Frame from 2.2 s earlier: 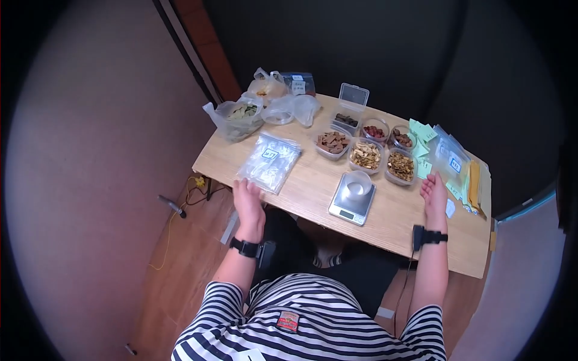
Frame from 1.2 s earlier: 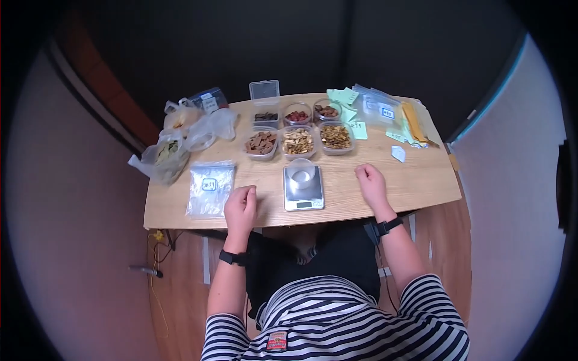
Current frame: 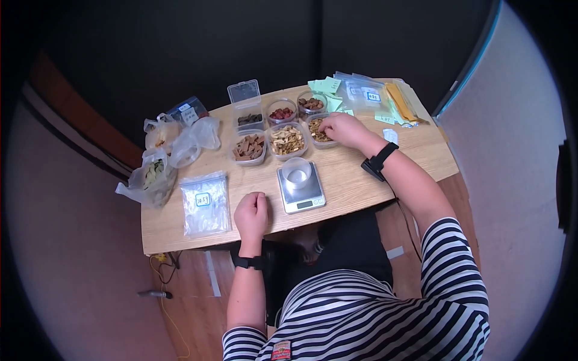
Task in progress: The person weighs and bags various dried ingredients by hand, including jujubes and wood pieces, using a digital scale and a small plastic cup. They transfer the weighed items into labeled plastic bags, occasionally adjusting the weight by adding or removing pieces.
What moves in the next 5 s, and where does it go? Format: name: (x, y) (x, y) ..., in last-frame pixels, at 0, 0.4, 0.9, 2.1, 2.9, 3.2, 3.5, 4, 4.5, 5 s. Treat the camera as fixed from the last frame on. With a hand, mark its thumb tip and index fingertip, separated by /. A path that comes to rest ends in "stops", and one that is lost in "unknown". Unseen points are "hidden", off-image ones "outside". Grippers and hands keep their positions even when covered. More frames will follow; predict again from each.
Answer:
right hand: (328, 129)/(322, 130) (327, 132)/(325, 132) (320, 124)/(322, 127) (338, 127)/(330, 129) (344, 175)/(346, 179) (343, 175)/(348, 180) (348, 152)/(348, 154) (335, 123)/(337, 124) (317, 116)/(315, 122) (266, 124)/(268, 127)

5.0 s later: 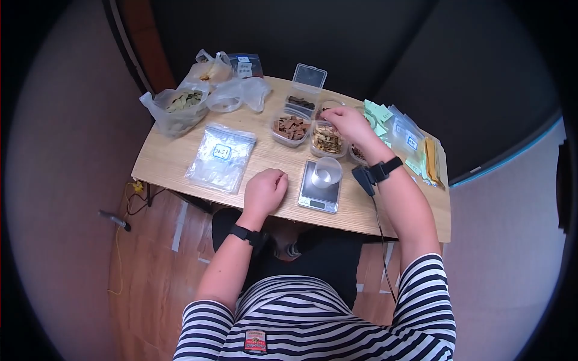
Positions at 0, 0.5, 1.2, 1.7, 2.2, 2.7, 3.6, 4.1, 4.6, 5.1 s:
left hand: (285, 176)/(282, 178) (287, 177)/(284, 180) (287, 177)/(283, 179) (287, 176)/(283, 180) (287, 177)/(284, 178) (288, 178)/(284, 179) (289, 178)/(284, 179) (289, 178)/(284, 180) (299, 196)/(294, 177) (298, 198)/(295, 173)
right hand: (324, 116)/(322, 119) (380, 151)/(373, 147) (379, 145)/(378, 145) (372, 143)/(372, 144) (374, 148)/(370, 145) (355, 194)/(356, 201) stops

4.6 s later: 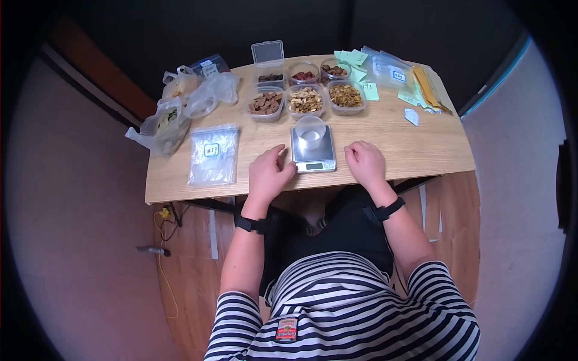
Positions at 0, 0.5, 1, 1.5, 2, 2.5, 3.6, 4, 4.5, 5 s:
left hand: (292, 165)/(282, 148) (293, 167)/(284, 144) (294, 162)/(284, 145) (276, 152)/(278, 151) (283, 154)/(282, 151) (294, 164)/(286, 147) stops
right hand: (347, 148)/(352, 155) (348, 148)/(353, 155) (347, 149)/(350, 153) (336, 165)/(335, 166) (336, 163)/(336, 164) (340, 159)/(342, 163) (338, 161)/(339, 165) (335, 166)/(335, 168) (332, 169)/(332, 167) (338, 161)/(342, 164)

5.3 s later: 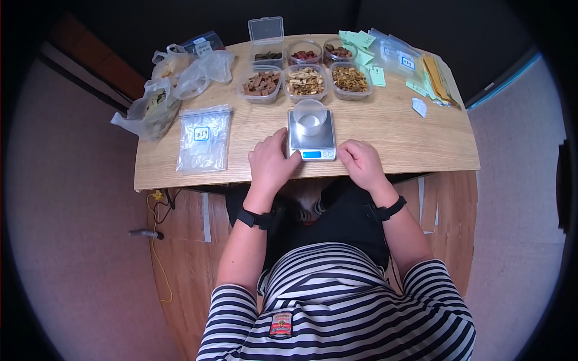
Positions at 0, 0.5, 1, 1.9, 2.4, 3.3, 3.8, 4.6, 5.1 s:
small clear plastic cup: (310, 116) (310, 116) (310, 116) (340, 107) (314, 120) (315, 119) (315, 119) (312, 121) (310, 122)
left hand: (296, 153)/(282, 130) (276, 136)/(274, 134) (270, 133)/(270, 134) stops
right hand: (339, 152)/(342, 154) (340, 151)/(342, 154) (338, 144)/(340, 140) (345, 120)/(347, 114) (334, 133)/(333, 123) (349, 135)/(355, 143) (349, 135)/(355, 142) (310, 131)/(306, 96) (315, 129)/(318, 98)

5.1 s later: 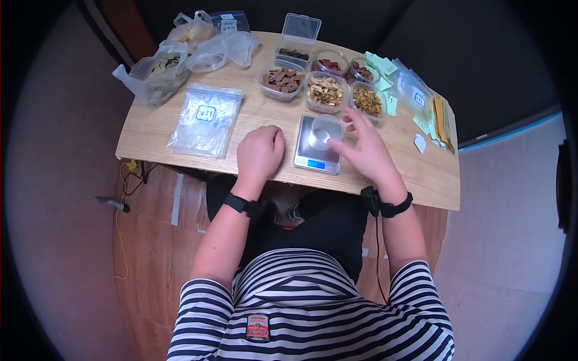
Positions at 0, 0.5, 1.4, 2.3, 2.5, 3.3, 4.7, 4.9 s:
handful of brown bark pieces: hidden hidden hidden hidden hidden (278, 79) (319, 81) (330, 116)
left hand: (279, 133)/(277, 135) (282, 133)/(279, 134) (283, 134)/(280, 136) (279, 134)/(278, 134) (272, 130)/(270, 129) (272, 132)/(270, 133) (333, 155)/(318, 107) (334, 154)/(323, 109)
right hand: (332, 142)/(341, 112) (350, 152)/(353, 160) (353, 153)/(355, 159) (350, 152)/(353, 159) (354, 143)/(354, 148) (284, 88)/(276, 75) (313, 83)/(310, 77) (328, 117)/(324, 111)

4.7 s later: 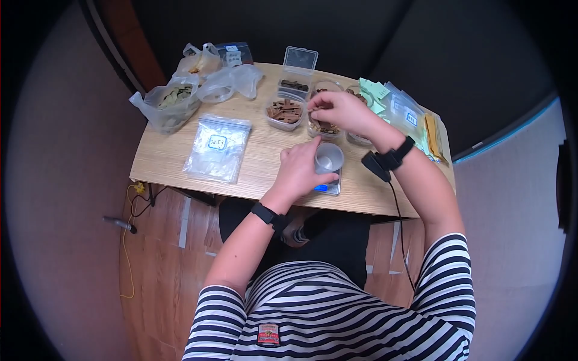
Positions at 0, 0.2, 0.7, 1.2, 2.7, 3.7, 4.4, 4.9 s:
handful of brown bark pieces: (318, 112) (329, 143) (327, 160) stops
left hand: (333, 178)/(318, 136) (334, 177)/(323, 137) (331, 175)/(322, 143) (289, 154)/(283, 163) stops
right hand: (314, 115)/(311, 109) (327, 144)/(323, 139) (333, 158)/(327, 149) (357, 171)/(356, 174) (354, 173)/(354, 176) (341, 177)/(345, 164) (338, 175)/(339, 169) (350, 180)/(350, 174)

